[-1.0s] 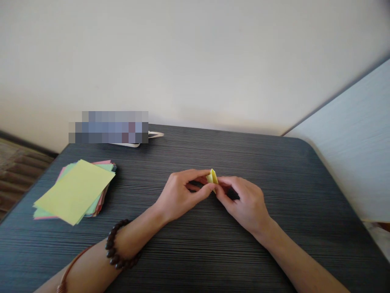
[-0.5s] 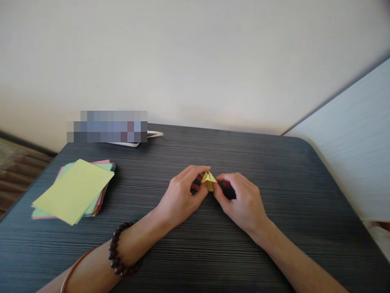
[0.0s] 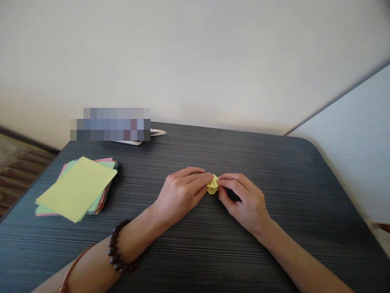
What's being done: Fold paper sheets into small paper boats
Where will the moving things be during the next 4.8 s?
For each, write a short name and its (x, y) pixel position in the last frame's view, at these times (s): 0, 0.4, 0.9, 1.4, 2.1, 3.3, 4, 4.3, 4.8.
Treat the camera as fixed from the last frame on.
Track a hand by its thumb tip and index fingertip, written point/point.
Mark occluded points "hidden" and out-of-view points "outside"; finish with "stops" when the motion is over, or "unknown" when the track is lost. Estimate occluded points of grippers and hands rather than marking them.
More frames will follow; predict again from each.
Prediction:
left hand: (207, 185)/(214, 179) (206, 190)/(216, 184) (207, 190)/(217, 187) (208, 188)/(214, 187) (209, 188)/(214, 187) (207, 186)/(209, 182) (205, 186)/(209, 182) (206, 183)/(211, 174) (207, 185)/(210, 182)
right hand: (222, 187)/(217, 185) (225, 192)/(215, 187) (225, 189)/(218, 184) (218, 187)/(216, 187) (217, 191)/(214, 184) (221, 188)/(222, 191) stops

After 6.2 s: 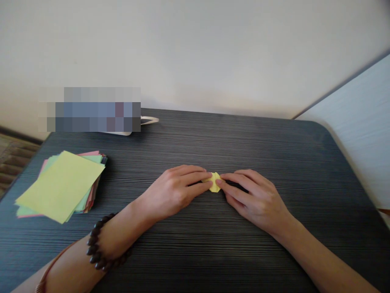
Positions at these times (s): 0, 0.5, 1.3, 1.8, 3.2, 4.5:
yellow paper boat: (214, 182) (213, 181) (213, 180) (217, 177) (218, 166) (217, 177)
left hand: (204, 188)/(215, 186) (211, 186)/(210, 188) (210, 183)/(211, 173) (213, 180)/(215, 179) (198, 158)/(193, 160) (209, 181)/(213, 182)
right hand: (230, 191)/(217, 184) (223, 187)/(218, 184) (221, 184)/(219, 173) (223, 181)/(219, 179) (238, 172)/(238, 170) (224, 183)/(221, 181)

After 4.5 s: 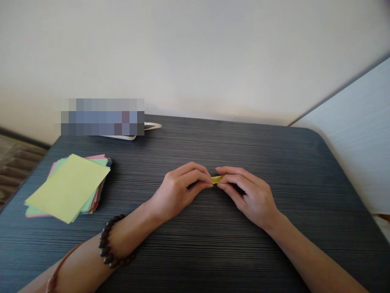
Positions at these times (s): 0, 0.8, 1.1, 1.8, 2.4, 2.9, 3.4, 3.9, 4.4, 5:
yellow paper boat: (216, 180) (215, 182) (215, 182) (216, 187) (218, 188) (216, 187) (214, 187) stops
left hand: (208, 184)/(212, 185) (211, 184)/(214, 184) (211, 184)/(213, 183) (212, 190)/(211, 190) (205, 185)/(213, 185) (206, 189)/(213, 186) (208, 188)/(213, 188) (205, 186)/(210, 187) (199, 184)/(210, 188) (196, 180)/(207, 187)
right hand: (223, 186)/(219, 184) (222, 186)/(221, 181) (222, 186)/(222, 176) (221, 191)/(221, 190) (224, 192)/(224, 190) (227, 187)/(220, 185) (223, 188)/(218, 189) (222, 189)/(219, 190) (225, 188)/(217, 187) (225, 188)/(221, 183)

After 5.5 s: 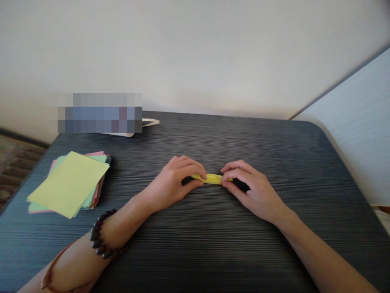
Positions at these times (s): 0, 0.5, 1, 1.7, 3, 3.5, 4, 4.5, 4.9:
left hand: (204, 182)/(206, 181) (201, 178)/(205, 176) (203, 178)/(207, 176) (207, 177)/(209, 179) (207, 178)/(208, 181) (208, 178)/(209, 180) (200, 180)/(201, 174) (201, 176)/(201, 179) (199, 181)/(198, 173)
right hand: (226, 182)/(223, 182) (227, 186)/(220, 185) (221, 179)/(216, 174) (219, 178)/(215, 178) (228, 181)/(226, 175) (229, 181)/(228, 182) (233, 180)/(230, 181) (230, 183)/(227, 183) (230, 187)/(227, 181)

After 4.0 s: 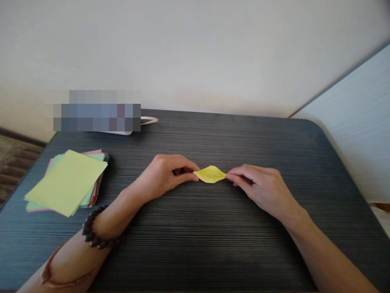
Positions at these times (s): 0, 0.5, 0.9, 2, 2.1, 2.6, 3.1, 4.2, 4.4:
yellow paper boat: (211, 174) (211, 176) (210, 179) (214, 172) (213, 173) (257, 153) (308, 123) (311, 127) (311, 127)
left hand: (198, 178)/(199, 172) (199, 174)/(200, 177) (197, 179)/(197, 171) (196, 177)/(199, 174) (196, 176)/(199, 173) (235, 155)/(235, 153) (292, 124)/(288, 125) (134, 200)/(127, 170) (102, 199)/(97, 173)
right hand: (231, 178)/(228, 179) (228, 180)/(225, 181) (228, 185)/(225, 179) (234, 181)/(228, 174) (233, 181)/(228, 173) (251, 182)/(259, 189) (250, 195)/(255, 202) (246, 191)/(250, 199) (227, 194)/(231, 202)

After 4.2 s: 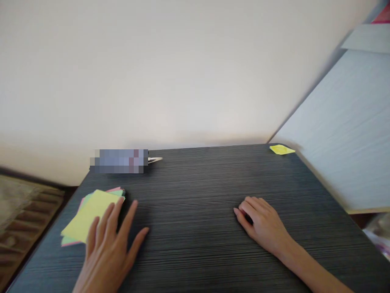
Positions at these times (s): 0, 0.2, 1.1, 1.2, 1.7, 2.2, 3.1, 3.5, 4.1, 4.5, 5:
yellow paper sheet: (90, 216) (90, 216) (97, 213) (97, 212) (172, 198) (201, 193) stops
left hand: (146, 226)/(142, 201) (121, 228)/(118, 206) (111, 221)/(112, 218) (114, 219)/(110, 220) (155, 198)/(156, 196) (190, 183)/(190, 182) (192, 183)/(193, 185) stops
right hand: (238, 210)/(243, 218) (221, 214)/(226, 222) (198, 212)/(205, 219) (198, 212)/(205, 218) (195, 200)/(193, 178) (209, 187)/(200, 183) (205, 190)/(203, 185) (206, 191)/(205, 184) (206, 192)/(205, 186) (206, 193)/(205, 186) (207, 189)/(204, 185)

